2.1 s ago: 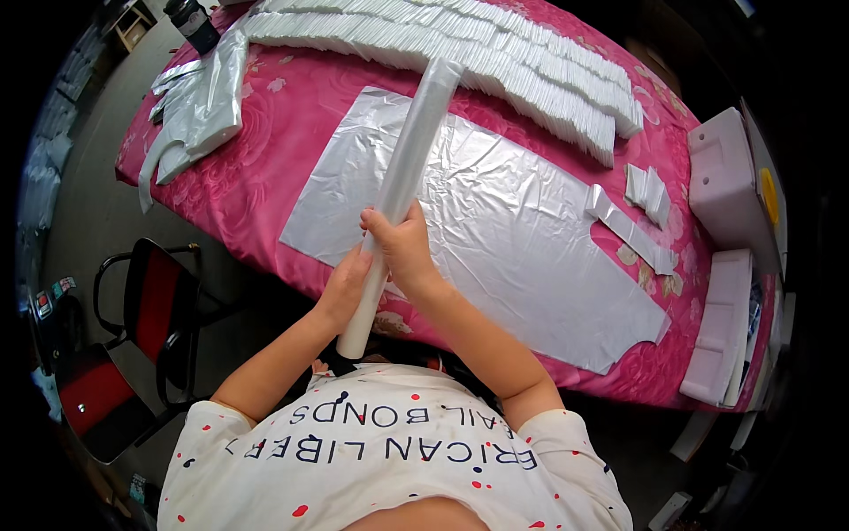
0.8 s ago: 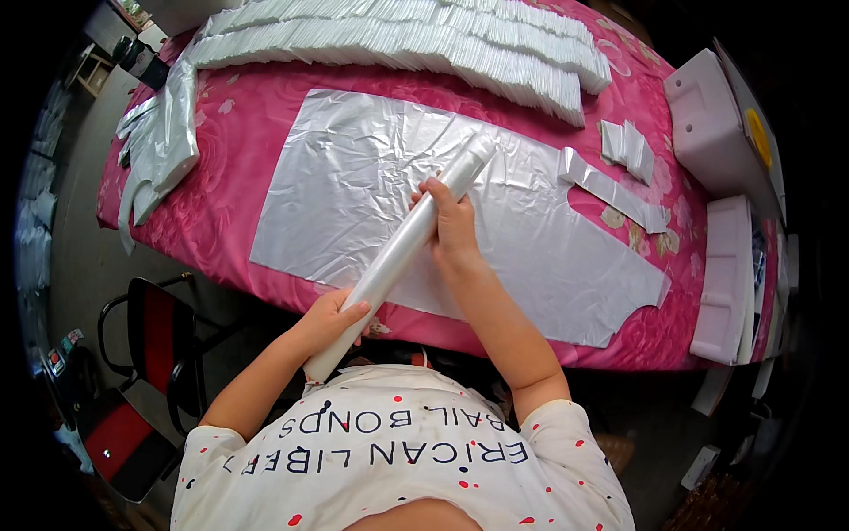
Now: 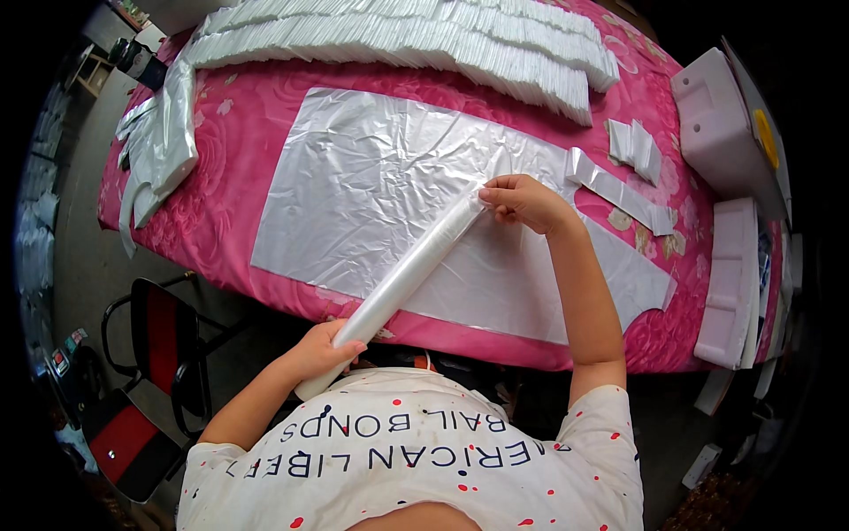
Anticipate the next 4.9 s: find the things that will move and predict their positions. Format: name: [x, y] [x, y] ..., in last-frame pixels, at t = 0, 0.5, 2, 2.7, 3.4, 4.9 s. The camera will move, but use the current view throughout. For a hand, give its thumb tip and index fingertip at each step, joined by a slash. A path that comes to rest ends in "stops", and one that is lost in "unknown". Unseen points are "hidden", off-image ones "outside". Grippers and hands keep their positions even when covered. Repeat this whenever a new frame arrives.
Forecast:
white plastic pipe: [395, 285] [393, 289] [467, 229] [463, 273] [479, 165] [479, 165]
translucent plastic apron: [422, 256] [426, 254] [459, 229] [455, 246] [451, 271] [464, 234]
left hand: [364, 348]/[364, 338] [355, 354]/[358, 344] [445, 364]/[453, 302] [429, 349]/[461, 330] [422, 354]/[451, 342] [429, 290]/[443, 267]
right hand: [479, 193]/[482, 200] [493, 179]/[495, 186] [489, 256]/[491, 222] [496, 292]/[489, 266] [465, 310]/[441, 287] [470, 267]/[465, 235]

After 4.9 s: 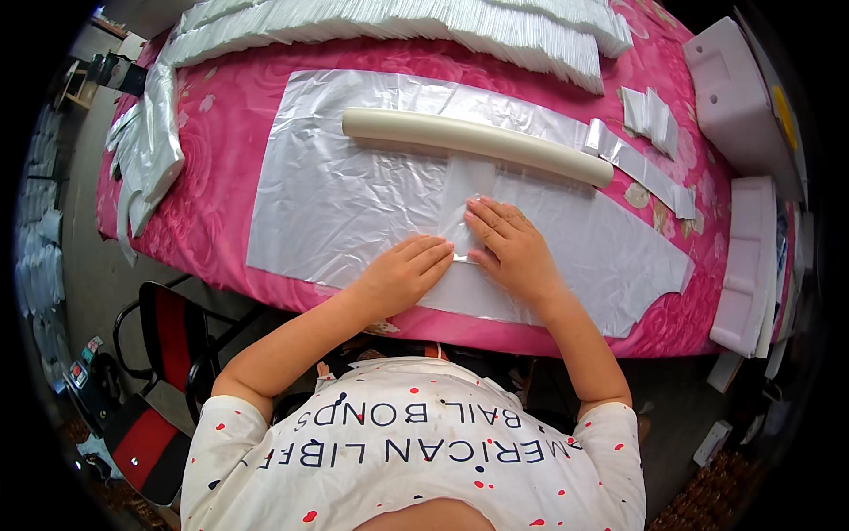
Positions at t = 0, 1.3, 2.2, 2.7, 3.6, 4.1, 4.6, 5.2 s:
white plastic pipe: [482, 139] [482, 139] [482, 139] [482, 139] [482, 139] [470, 151] [469, 167] [469, 167]
translucent plastic apron: [468, 216] [454, 232] [454, 230] hidden hidden [628, 49] stops
left hand: [433, 279]/[448, 253] [436, 248]/[416, 200] [481, 292]/[455, 204] [368, 330]/[380, 332] [379, 322]/[378, 296] [369, 235]/[373, 208] [312, 162]/[293, 126] [308, 171]/[288, 129]
right hand: [477, 252]/[470, 218] [473, 241]/[478, 249] [494, 266]/[507, 257] [364, 284]/[375, 227] [670, 144]/[681, 146] [540, 199]/[547, 167] [582, 137]/[604, 131] [624, 130]/[631, 132]

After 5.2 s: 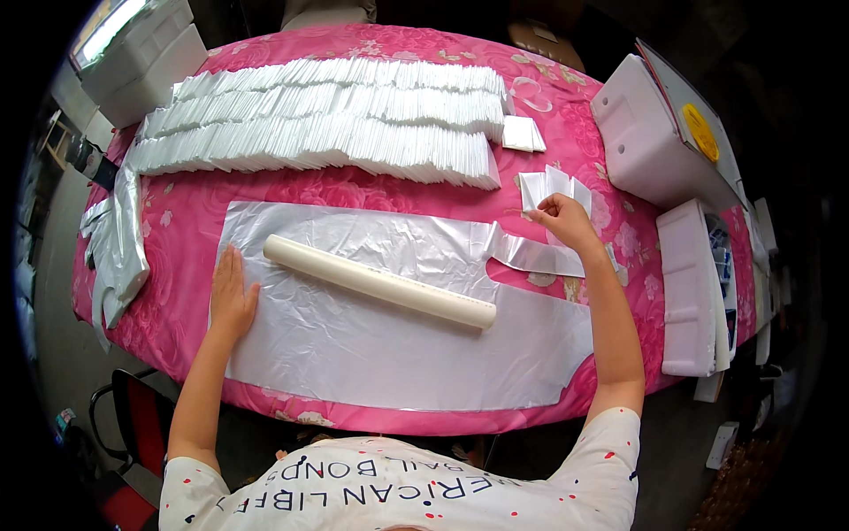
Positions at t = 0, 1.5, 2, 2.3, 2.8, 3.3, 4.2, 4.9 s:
white plastic pipe: [378, 283] [378, 283] [378, 283] [378, 283] [378, 283] [368, 326] stops
right hand: [531, 214]/[541, 212] [538, 127]/[555, 118] [514, 168]/[524, 134] [515, 150]/[522, 123] [483, 206]/[492, 181] [427, 329]/[437, 299] [512, 267]/[521, 253] [627, 261]/[629, 256]

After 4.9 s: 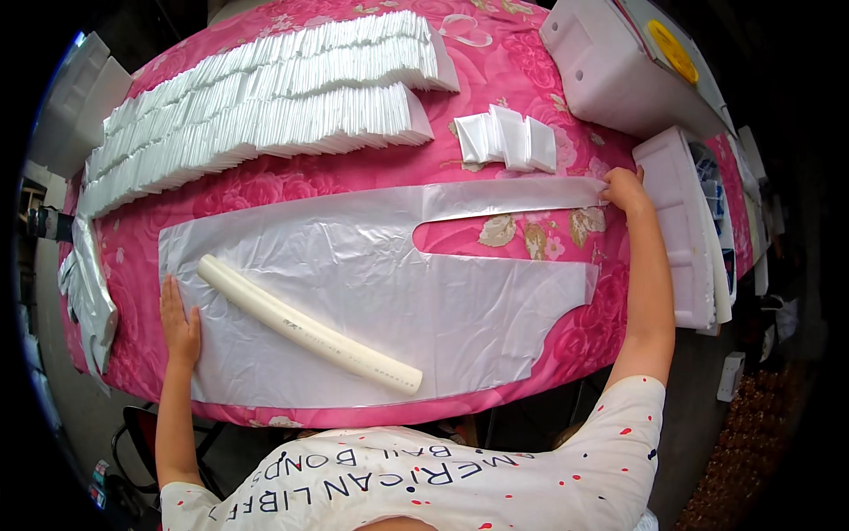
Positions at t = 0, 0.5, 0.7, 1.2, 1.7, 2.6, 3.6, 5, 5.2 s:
white plastic pipe: [302, 331] [302, 331] [302, 331] [302, 331] [295, 326] [397, 351] [399, 344] [406, 347] [406, 347]
translucent plastic apron: [352, 295] [350, 298] [350, 298] [350, 298] [350, 298] [357, 275] [340, 281] stops
left hand: [191, 309]/[171, 278] [193, 304]/[172, 276] [194, 300]/[174, 272] [199, 293]/[176, 266] [206, 295]/[172, 264] [422, 355]/[422, 308] [206, 344]/[215, 350] [390, 338]/[384, 293] [398, 338]/[390, 292]
right hand: [602, 198]/[604, 193] [485, 296]/[488, 262] [439, 350]/[448, 309] [604, 293]/[629, 277] [349, 374]/[353, 328] [604, 299]/[607, 293] [408, 423]/[424, 414] [498, 170]/[486, 159] [600, 173]/[594, 156]

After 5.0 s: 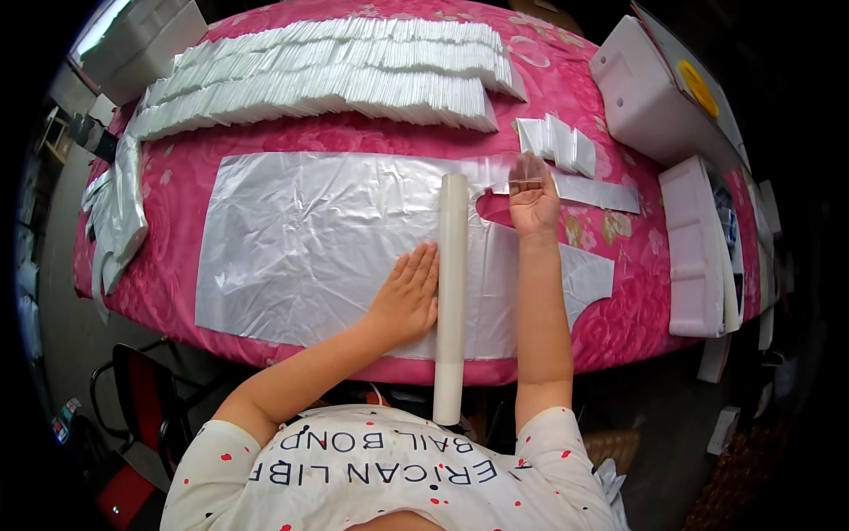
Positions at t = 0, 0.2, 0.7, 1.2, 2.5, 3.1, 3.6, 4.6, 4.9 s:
white plastic pipe: [452, 299] [452, 299] [452, 299] [452, 300] [245, 269] [222, 269] [230, 268] [319, 293] [318, 325]
translucent plastic apron: [385, 252] [390, 250] [378, 242] [371, 247] [254, 214] [229, 223] [229, 226] [334, 241] [336, 282]
left hand: [432, 300]/[435, 255] [440, 300]/[441, 255] [442, 294]/[445, 253] [423, 233]/[424, 209] [145, 505]/[182, 452] [140, 483]/[145, 426] [242, 368]/[236, 344] [299, 336]/[311, 345] [285, 378]/[305, 386]
right hand: [547, 168]/[539, 157] [632, 181]/[628, 164] [280, 236]/[279, 210] [430, 292]/[429, 255] [226, 299]/[215, 264] [179, 293]/[180, 263] [201, 252]/[225, 205] [292, 266]/[312, 256] [385, 186]/[393, 177]

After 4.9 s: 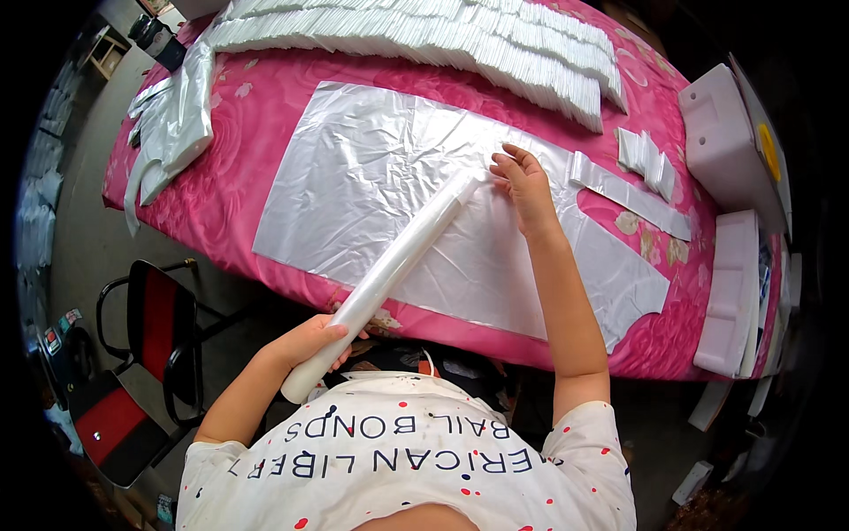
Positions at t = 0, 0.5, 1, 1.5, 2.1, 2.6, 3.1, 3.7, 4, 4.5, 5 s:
white plastic pipe: [387, 276] [385, 280] [380, 304] [418, 300] [456, 256] [519, 223] [482, 269] [493, 156] stops
translucent plastic apron: [419, 236] [411, 248] [491, 220] [496, 236] [492, 218] [476, 220] [469, 236] [462, 249] [462, 255] [474, 217] [477, 212]
left hand: [348, 327]/[362, 338] [351, 336]/[357, 333] [327, 364]/[335, 353] [371, 316]/[383, 282] [442, 359]/[465, 299] [451, 360]/[466, 303] [436, 341]/[471, 310] [422, 341]/[450, 326] [427, 332]/[455, 307] [444, 249]/[441, 206] [459, 290]/[463, 235]
right hand: [499, 154]/[501, 147] [465, 182]/[463, 190] [566, 163]/[563, 170] [553, 166]/[551, 170] [534, 152]/[536, 143] [538, 248]/[545, 221] [508, 292]/[507, 261] [506, 233]/[482, 202] [474, 298]/[461, 272] [482, 251]/[484, 253] [481, 253]/[496, 226]

